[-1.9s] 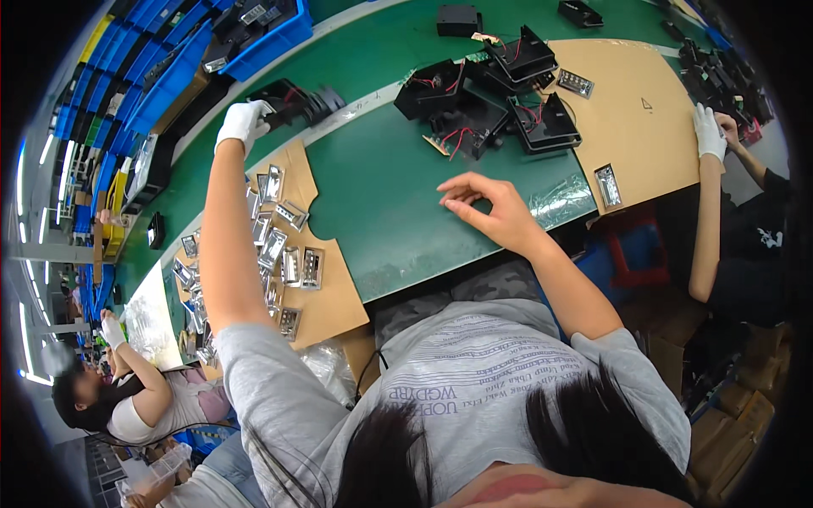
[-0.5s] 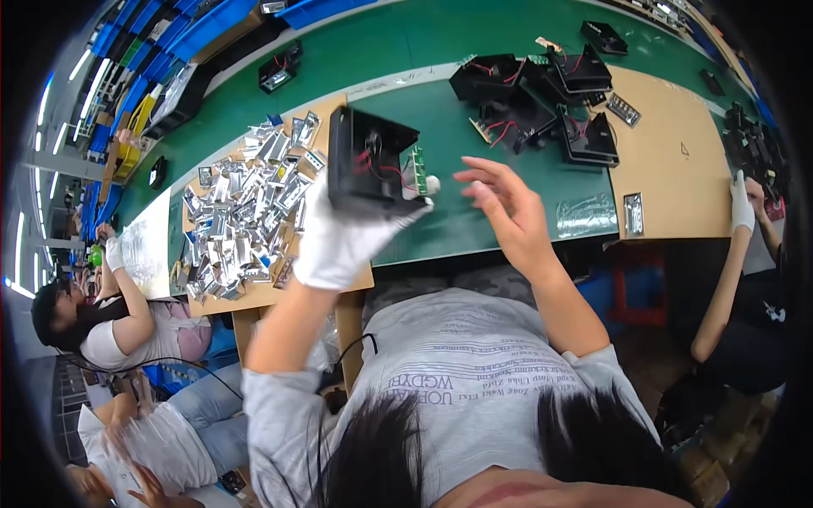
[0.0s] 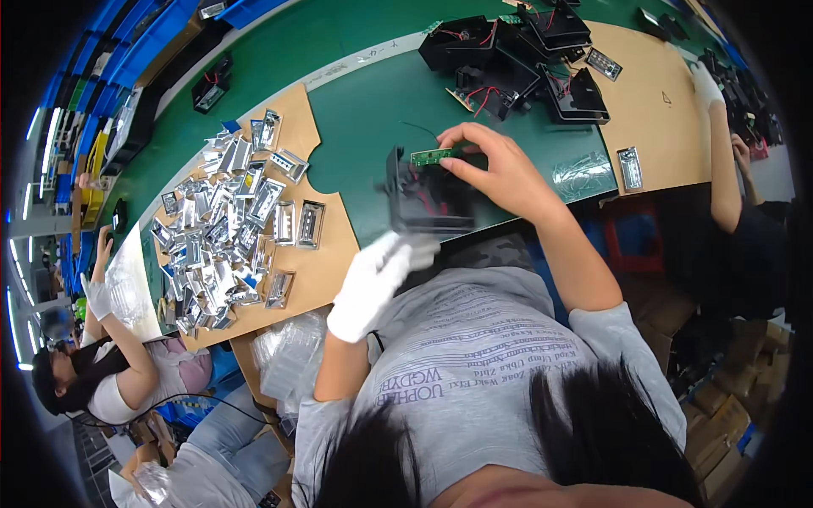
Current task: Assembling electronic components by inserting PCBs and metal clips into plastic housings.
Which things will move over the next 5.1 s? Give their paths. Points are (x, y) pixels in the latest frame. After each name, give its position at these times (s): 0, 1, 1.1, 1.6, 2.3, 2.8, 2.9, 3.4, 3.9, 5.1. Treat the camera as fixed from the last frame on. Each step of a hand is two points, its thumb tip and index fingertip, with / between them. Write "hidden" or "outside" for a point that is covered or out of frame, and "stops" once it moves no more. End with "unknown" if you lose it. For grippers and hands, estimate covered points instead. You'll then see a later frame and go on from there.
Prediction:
black plastic housing with wired circuit board: (429, 193) (446, 187) (441, 183) (450, 196) (443, 183) (442, 189) (441, 189) (438, 193) (439, 198) (459, 198)
shiny chrome reflector clip: (310, 224) (310, 224) (310, 224) (310, 224) (310, 224) (310, 224) (309, 210) (369, 160) (404, 156) (429, 159)
left hand: (409, 256)/(419, 234) (446, 237)/(454, 206) (437, 231)/(441, 202) (427, 188)/(428, 174) (425, 206)/(417, 168) (309, 214)/(285, 201) (316, 217)/(294, 207) (355, 190)/(349, 160) (378, 178)/(384, 148) (421, 183)/(419, 141)
right hand: (450, 162)/(442, 140) (444, 171)/(430, 154) (455, 181)/(435, 171) (461, 177)/(440, 174) (449, 186)/(453, 180) (457, 194)/(456, 184) (456, 192)/(455, 182) (452, 185)/(450, 176) (442, 178)/(442, 172) (470, 208)/(474, 137)

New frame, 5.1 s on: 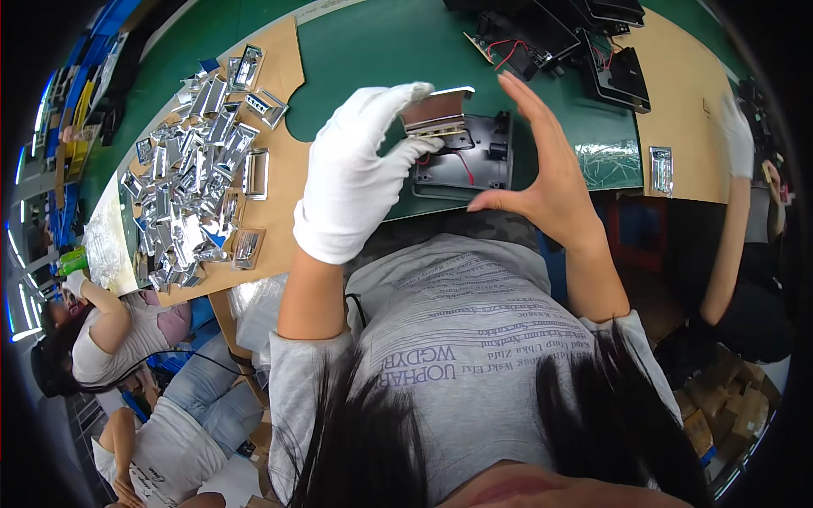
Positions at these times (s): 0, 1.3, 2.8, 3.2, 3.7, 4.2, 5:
black plastic housing with wired circuit board: (464, 157) (448, 162) (469, 168) (442, 250) (130, 104) stops
black plastic housing with wired circuit board: hidden hidden (183, 49) (183, 49) (183, 49) (149, 46) (422, 155)
shiny chrome reflector clip: (434, 110) (438, 119) (458, 125) (440, 143) (126, 98) stops
left hand: (421, 138)/(426, 88) (427, 149)/(427, 96) (424, 150)/(422, 108) (432, 141)/(437, 75) (203, 21)/(196, 34) (165, 55)/(163, 56) (436, 204)/(432, 189)
right hand: (476, 174)/(496, 93) (461, 198)/(472, 71) (460, 196)/(457, 78) (460, 197)/(473, 78) (471, 168)/(476, 78) (481, 158)/(479, 86) (469, 100)/(439, 91)

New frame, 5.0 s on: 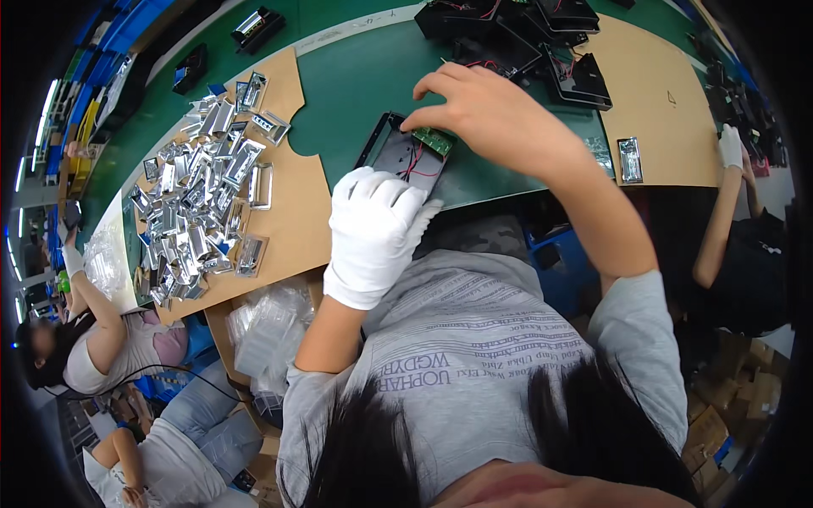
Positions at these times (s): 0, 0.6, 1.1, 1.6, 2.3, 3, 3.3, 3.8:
black plastic housing with wired circuit board: (405, 159) (406, 168) (408, 170) (424, 167) (410, 167) stops
shiny chrome reflector clip: (243, 163) (243, 163) (243, 163) (243, 163) (243, 163) (233, 164) (399, 131) (404, 137)
left hand: (422, 208)/(417, 194) (410, 220)/(402, 199) (373, 176)/(363, 143) (397, 160)/(406, 143) (395, 206)/(373, 182) (242, 158)/(238, 152) (365, 137)/(369, 136) (381, 147)/(379, 130)
right hand: (443, 115)/(417, 109) (425, 156)/(424, 150) (430, 154)/(430, 152) (438, 147)/(439, 145) (443, 156)/(444, 150) (435, 171)/(435, 161) (434, 165)/(433, 157) (430, 159)/(435, 152)

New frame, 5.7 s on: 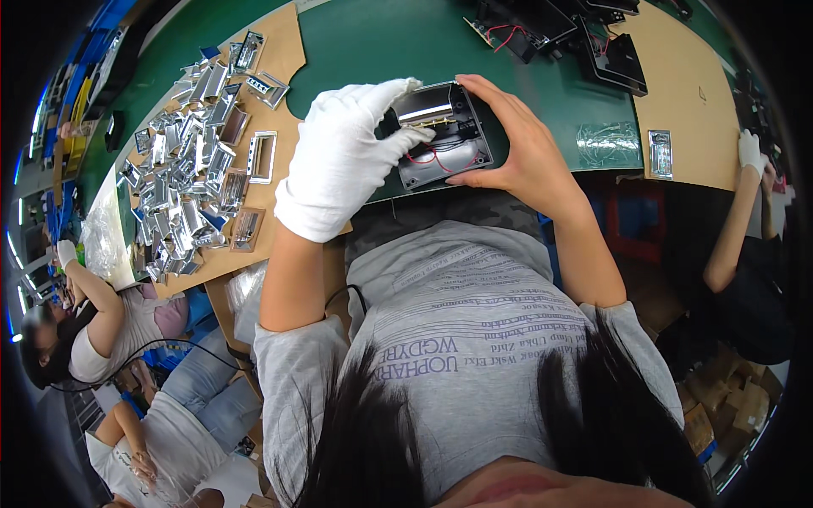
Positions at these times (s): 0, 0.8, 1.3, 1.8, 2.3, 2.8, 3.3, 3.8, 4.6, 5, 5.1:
black plastic housing with wired circuit board: (440, 137) (463, 143) (462, 157) (481, 165) outside outside stops
black plastic housing with wired circuit board: hidden hidden hidden hidden outside outside hidden (404, 79) stops
shiny chrome reflector clip: (423, 104) (429, 107) (437, 111) (427, 112) (329, 5) hidden hidden hidden hidden hidden hidden
left hand: (415, 130)/(409, 85) (414, 127)/(408, 89) (409, 130)/(404, 111) (404, 127)/(400, 90) (324, 19)/(333, 13) outside outside (359, 134)/(368, 111) (397, 140)/(410, 117) (406, 140)/(410, 116) (413, 139)/(414, 113)
right hand: (458, 178)/(458, 83) (456, 181)/(457, 87) (457, 181)/(457, 89) (447, 172)/(456, 85) (450, 164)/(466, 82) (453, 146)/(450, 107) (457, 144)/(450, 115) outside outside (598, 30)/(591, 18) (593, 25)/(592, 15)

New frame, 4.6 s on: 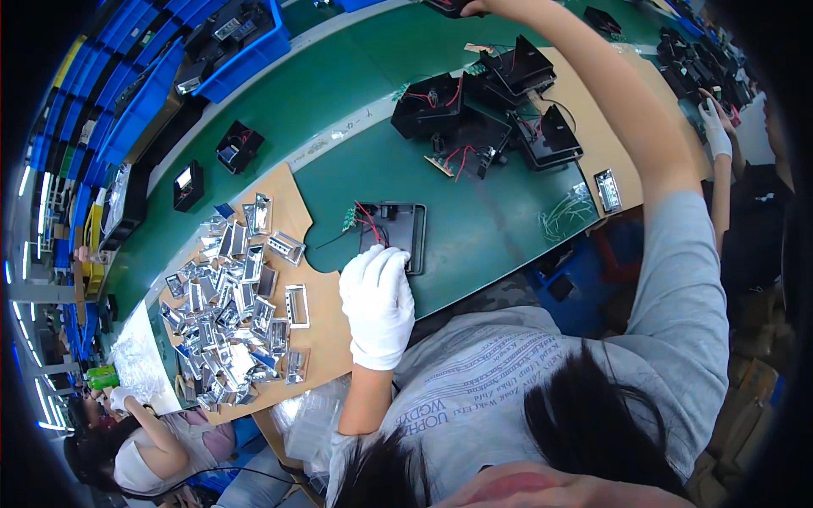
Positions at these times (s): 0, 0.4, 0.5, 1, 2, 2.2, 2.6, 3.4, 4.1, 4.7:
black plastic housing with wired circuit board: (393, 236) (393, 243) (393, 243) (425, 260) (422, 280) (413, 264) (422, 279) (425, 280) (438, 266) (420, 274)
black plastic housing with wired circuit board: (447, 6) (504, 90) (504, 91) (503, 104) stops
left hand: (399, 275)/(404, 256) (406, 273)/(404, 256) (411, 272)/(406, 254) (417, 294)/(424, 285) (424, 292)/(427, 282) (428, 296)/(427, 284) (425, 296)/(427, 280) (397, 252)/(399, 233) (414, 256)/(407, 249) (428, 300)/(423, 279)
right hand: (475, 18)/(477, 5) (524, 118)/(515, 110) (518, 119)/(514, 110) (427, 194)/(409, 189) (401, 264)/(387, 251) (430, 285)/(409, 263) (431, 251)/(411, 237) (437, 237)/(442, 234) (433, 236)/(447, 230) (437, 239)/(428, 228)

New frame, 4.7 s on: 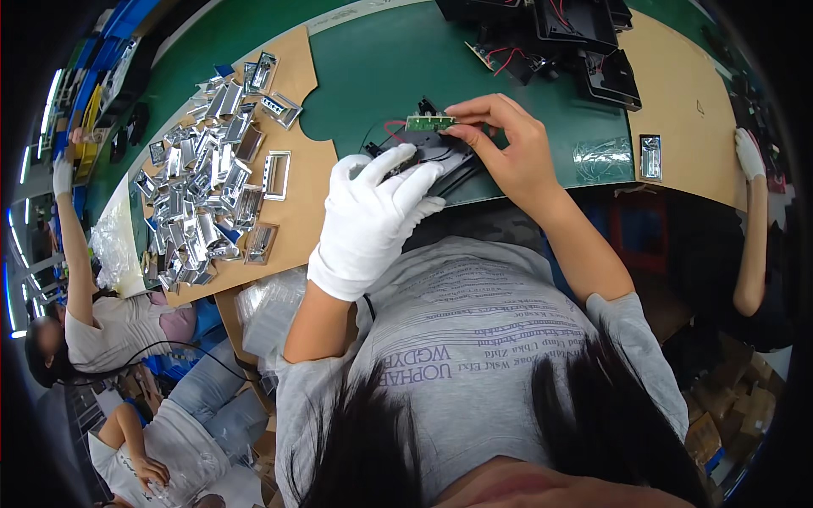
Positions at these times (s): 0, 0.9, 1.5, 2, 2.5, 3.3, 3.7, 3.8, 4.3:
shiny chrome reflector clip: hidden hidden (358, 93) (397, 117) (402, 131) (408, 130) (405, 129) (406, 129) (399, 128)
left hand: (428, 196)/(429, 168) (289, 119)/(278, 105) (344, 116)/(334, 100) (370, 143)/(384, 97) (383, 175)/(387, 127) (419, 161)/(395, 115) (415, 156)/(392, 113) (415, 156)/(392, 114) (409, 157)/(385, 114)
right hand: (458, 128)/(452, 112) (457, 151)/(438, 148) (444, 165)/(439, 155) (437, 147)/(435, 140) (434, 145)/(444, 140) (435, 194)/(428, 93) (433, 202)/(427, 91) stops

